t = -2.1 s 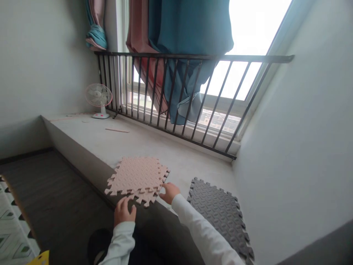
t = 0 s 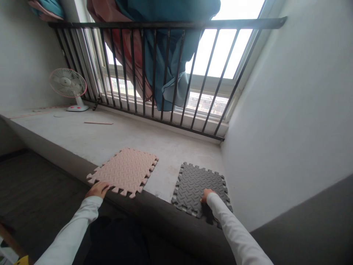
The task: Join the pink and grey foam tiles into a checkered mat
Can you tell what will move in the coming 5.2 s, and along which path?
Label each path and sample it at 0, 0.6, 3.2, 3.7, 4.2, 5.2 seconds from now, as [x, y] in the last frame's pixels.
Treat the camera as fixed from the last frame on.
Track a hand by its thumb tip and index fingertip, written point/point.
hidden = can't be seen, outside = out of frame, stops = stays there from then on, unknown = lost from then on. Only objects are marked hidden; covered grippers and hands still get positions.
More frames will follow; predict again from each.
grey foam tile: [201, 190] [201, 195] [111, 172] [107, 173] [111, 178] [201, 198]
left hand: [108, 186]/[109, 187] [154, 205]/[158, 203] unknown
right hand: [202, 203]/[204, 194] [194, 208]/[195, 198] [142, 189]/[146, 181] [135, 195]/[138, 186] [145, 195]/[144, 190] [189, 224]/[192, 205]

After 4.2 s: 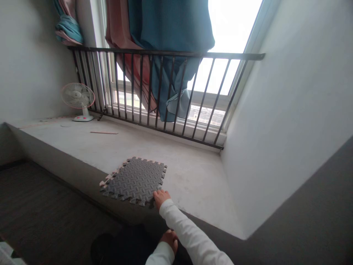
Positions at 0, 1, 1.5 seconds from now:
grey foam tile: [136, 180] [206, 198] [206, 197]
right hand: [155, 200]/[154, 196] [198, 229]/[199, 210] [209, 226]/[208, 212]

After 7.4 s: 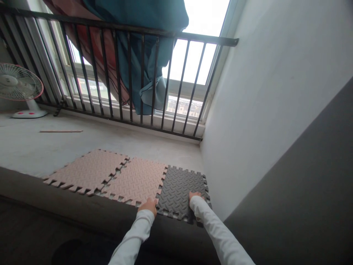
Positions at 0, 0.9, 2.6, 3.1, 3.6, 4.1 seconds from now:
pink foam tile: [88, 171] [88, 171] [88, 171] [88, 171] [89, 170] [161, 173]
left hand: [154, 207]/[157, 201] [154, 207]/[159, 202] [153, 217]/[156, 202] [107, 196]/[107, 191] [93, 188]/[97, 190] [168, 202]/[171, 189]
right hand: [186, 202]/[188, 193] [155, 193]/[157, 182] [168, 176]/[169, 170] [180, 196]/[184, 185] [178, 200]/[183, 186] unknown

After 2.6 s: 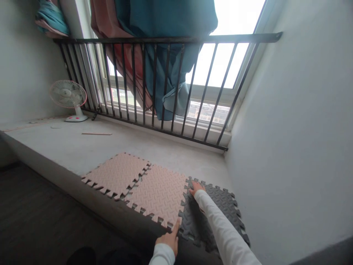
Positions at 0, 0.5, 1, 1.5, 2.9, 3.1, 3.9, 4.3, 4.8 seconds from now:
pink foam tile: [117, 174] [117, 174] [117, 175] [186, 189] [209, 178] [210, 176] [210, 171] stops
left hand: [176, 238]/[179, 219] [131, 204]/[131, 198] [119, 193]/[122, 195] [194, 224]/[196, 208] unknown
right hand: [190, 190]/[190, 182] [206, 217]/[209, 203] [204, 221]/[208, 204] unknown

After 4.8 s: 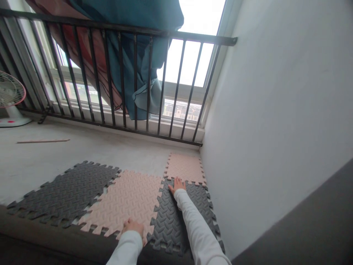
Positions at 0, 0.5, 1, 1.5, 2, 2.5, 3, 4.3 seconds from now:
right hand: [169, 184]/[175, 177] [162, 184]/[167, 177] [162, 184]/[167, 177] [162, 184]/[168, 177] [175, 183]/[183, 178] [186, 185]/[195, 181] [187, 187]/[197, 183] [180, 196]/[192, 183]

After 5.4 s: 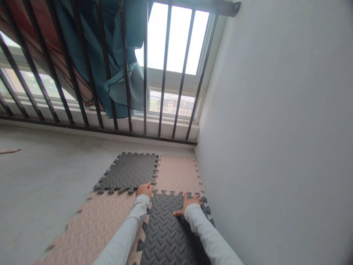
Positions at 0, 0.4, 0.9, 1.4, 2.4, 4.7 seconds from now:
left hand: [150, 186]/[150, 183] [148, 184]/[149, 181] [151, 188]/[152, 187] [150, 193]/[153, 187] [154, 197]/[152, 188] [129, 209]/[117, 197]
right hand: [172, 216]/[188, 193] [173, 217]/[187, 193] [172, 216]/[187, 192] [172, 216]/[187, 192] [173, 216]/[187, 193] [165, 188]/[174, 176]

